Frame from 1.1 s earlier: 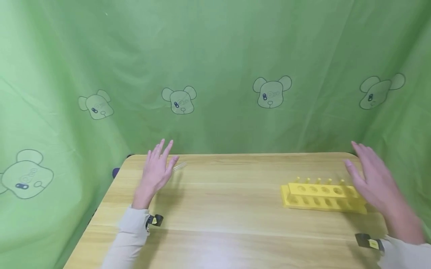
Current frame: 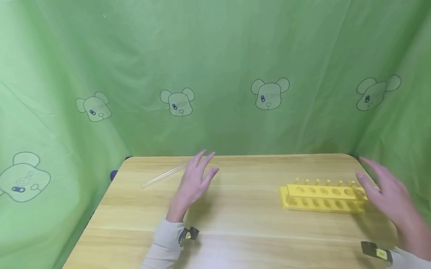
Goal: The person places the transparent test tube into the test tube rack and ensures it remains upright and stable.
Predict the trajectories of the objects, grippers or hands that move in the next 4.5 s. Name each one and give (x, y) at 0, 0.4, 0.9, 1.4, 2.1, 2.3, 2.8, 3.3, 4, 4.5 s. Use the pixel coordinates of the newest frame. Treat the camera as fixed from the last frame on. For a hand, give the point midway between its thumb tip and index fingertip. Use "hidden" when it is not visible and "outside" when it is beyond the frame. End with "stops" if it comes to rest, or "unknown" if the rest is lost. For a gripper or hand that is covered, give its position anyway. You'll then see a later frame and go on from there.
left hand: (226, 159) (239, 164) (257, 168) (274, 176) (289, 185) (292, 186) (300, 191) (306, 191) (315, 191) (317, 191)
right hand: (369, 164) (370, 167) (364, 174) (360, 181) (356, 188) (356, 189) (356, 190) stops

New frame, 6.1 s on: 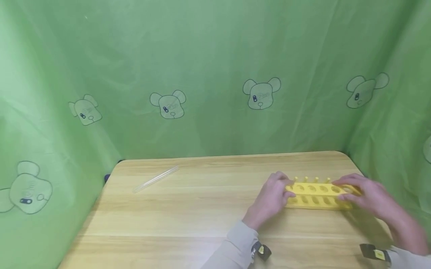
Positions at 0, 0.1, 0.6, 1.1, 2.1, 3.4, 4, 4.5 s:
yellow test tube rack: (312, 194) (311, 193) (301, 191) (293, 187) (273, 185) (253, 182) (246, 180) (239, 179)
left hand: (304, 187) (302, 186) (291, 182) (283, 178) (264, 177) (246, 175) (238, 174) (232, 173)
right hand: (343, 189) (341, 188) (330, 186) (319, 182) (300, 180) (279, 176) (270, 174) (264, 173)

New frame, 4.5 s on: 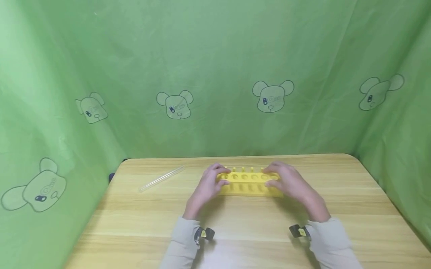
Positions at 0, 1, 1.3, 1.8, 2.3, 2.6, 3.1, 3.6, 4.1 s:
yellow test tube rack: (248, 182) (238, 182) (235, 182) (232, 182) stops
left hand: (240, 176) (230, 176) (228, 176) (225, 175) (223, 175) (222, 175) (222, 176) (216, 173) (199, 167)
right hand: (274, 176) (263, 176) (260, 175) stops

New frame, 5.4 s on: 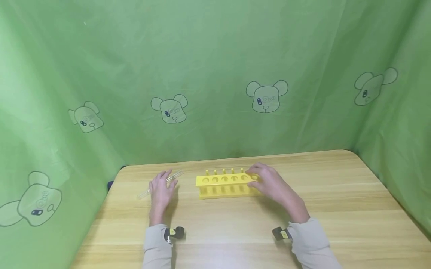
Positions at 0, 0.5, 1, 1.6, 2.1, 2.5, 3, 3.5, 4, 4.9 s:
transparent test tube: (160, 185) (160, 185) (160, 186) (161, 187) (161, 187) (162, 188) (161, 179) (161, 178) (163, 176) (165, 172)
left hand: (185, 174) (186, 175) (187, 177) (186, 179) (186, 179) (183, 175) (179, 170) (177, 169) (177, 167) (178, 163)

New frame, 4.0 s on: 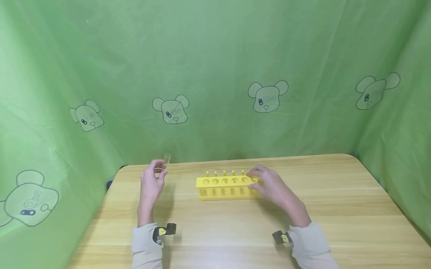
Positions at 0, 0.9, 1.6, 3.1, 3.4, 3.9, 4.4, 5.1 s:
transparent test tube: (162, 175) (165, 171) (167, 168) (179, 164) (184, 164) (187, 164) (189, 164) (192, 164)
left hand: (177, 167) (178, 163) (178, 158) (189, 152) (193, 152) (196, 152) (197, 153) (200, 153)

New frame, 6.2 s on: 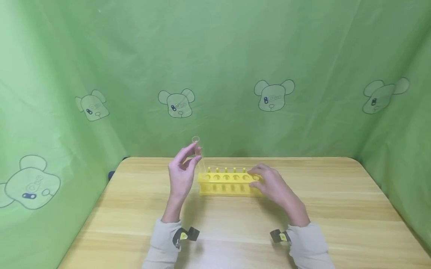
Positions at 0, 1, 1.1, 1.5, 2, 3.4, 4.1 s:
transparent test tube: (201, 159) (204, 157) (205, 157) (208, 157) (212, 156) (220, 156) (222, 155)
left hand: (209, 150) (213, 148) (214, 148) (217, 148) (220, 147) (229, 147) (232, 147)

